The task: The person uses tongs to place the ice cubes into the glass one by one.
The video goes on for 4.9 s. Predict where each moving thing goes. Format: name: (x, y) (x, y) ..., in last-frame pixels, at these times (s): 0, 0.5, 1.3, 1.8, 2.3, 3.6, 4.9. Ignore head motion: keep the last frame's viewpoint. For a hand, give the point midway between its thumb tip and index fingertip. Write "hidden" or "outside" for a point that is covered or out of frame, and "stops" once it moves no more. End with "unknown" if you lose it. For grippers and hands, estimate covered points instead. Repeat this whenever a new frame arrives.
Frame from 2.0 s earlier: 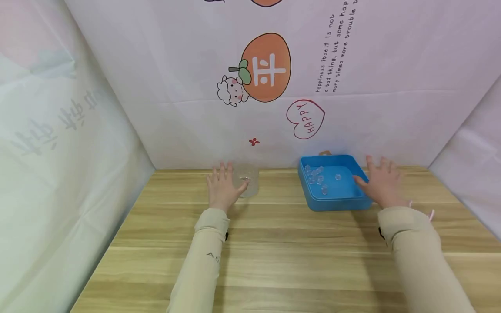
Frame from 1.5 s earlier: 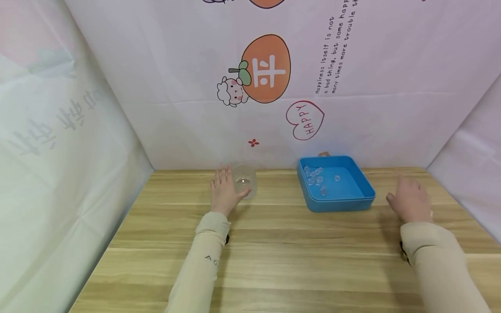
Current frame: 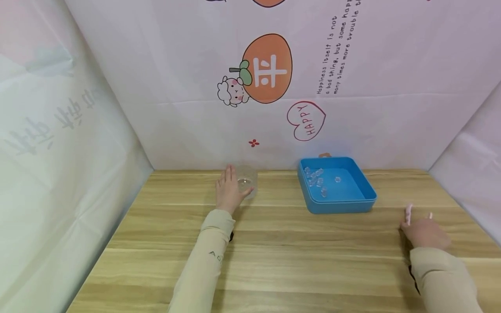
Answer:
pink tongs: (416, 230) (418, 223) (420, 205) (405, 192) (387, 187) (360, 191) (354, 192)
clear glass: (246, 183) (246, 182) (246, 182) (245, 183) (248, 184) (255, 184) (256, 184)
left hand: (247, 177) (248, 176) (249, 176) (249, 177) (252, 178) (260, 179) (260, 178)
right hand: (416, 225) (418, 220) (418, 201) (397, 186) (378, 183) (352, 194) (347, 193)

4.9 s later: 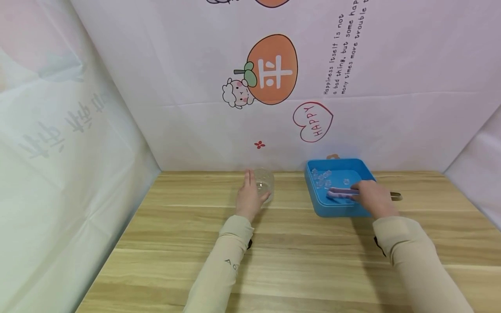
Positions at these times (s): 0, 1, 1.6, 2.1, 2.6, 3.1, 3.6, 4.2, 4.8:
pink tongs: (363, 195) (370, 186) (358, 177) (343, 175) (331, 180) (330, 184) (331, 184) (340, 179) (360, 178)
clear glass: (261, 186) (272, 188) (282, 189) (286, 190) (291, 191) (294, 191) stops
clear ice cube: (330, 193) (335, 178) (322, 169) (306, 170) (295, 179) (296, 184) (297, 185) hidden hidden
left hand: (265, 180) (277, 182) (288, 185) (291, 185) (295, 185) (298, 186) stops
right hand: (355, 196) (363, 184) (350, 175) (334, 175) (323, 181) (323, 184) (324, 185) (333, 177) (355, 175)

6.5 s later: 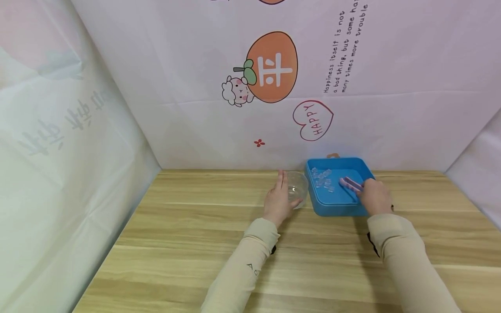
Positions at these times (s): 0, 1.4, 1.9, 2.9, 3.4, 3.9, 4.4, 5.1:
pink tongs: (365, 192) (374, 183) (363, 176) (333, 186) (333, 190) (333, 190) (334, 186) (348, 181)
clear ice cube: (343, 182) (342, 168) (329, 160) (299, 180) (298, 185) (298, 185) hidden hidden
right hand: (365, 192) (372, 181) (361, 174) (332, 186) (329, 190) (329, 190) (331, 185) (344, 179)

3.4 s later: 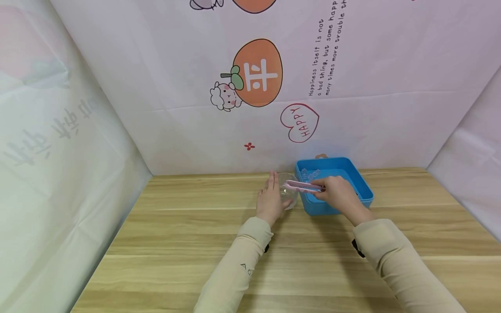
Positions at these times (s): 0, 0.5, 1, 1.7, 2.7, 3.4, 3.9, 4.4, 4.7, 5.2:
pink tongs: (320, 189) (320, 189) (321, 186) (334, 180) (347, 191) (348, 193) (348, 193) (351, 192) (357, 190) (356, 183)
clear ice cube: (320, 188) (320, 188) (320, 188) (320, 188) (320, 188) (319, 188) (319, 188) (321, 185) (327, 182) (323, 173)
right hand: (317, 189) (316, 189) (318, 185) (330, 178) (344, 189) (344, 192) (345, 194) (349, 191) (353, 188) (352, 182)

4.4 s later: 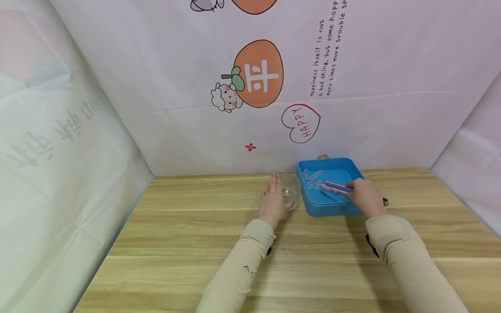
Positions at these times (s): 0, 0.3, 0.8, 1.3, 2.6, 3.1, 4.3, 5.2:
pink tongs: (353, 193) (359, 190) (358, 184) (336, 181) (323, 188) (323, 187) (342, 185) (345, 192)
clear ice cube: (323, 186) (328, 183) (324, 174) (301, 174) (290, 182) (289, 182) hidden hidden
right hand: (350, 192) (355, 189) (354, 183) (332, 180) (320, 187) (320, 187) (339, 184) (342, 191)

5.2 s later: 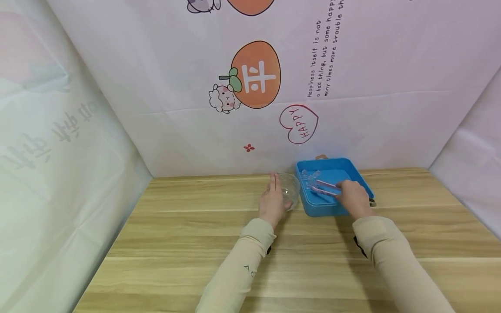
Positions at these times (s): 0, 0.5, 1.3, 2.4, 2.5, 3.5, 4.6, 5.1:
pink tongs: (343, 192) (342, 192) (341, 193) (349, 191) (350, 190) (346, 181) (321, 188) (321, 189)
clear ice cube: (315, 185) (315, 185) (313, 186) (320, 182) (321, 182) (312, 168) (288, 182) (288, 183)
right hand: (340, 192) (339, 191) (338, 192) (346, 190) (346, 189) (343, 179) (318, 187) (318, 189)

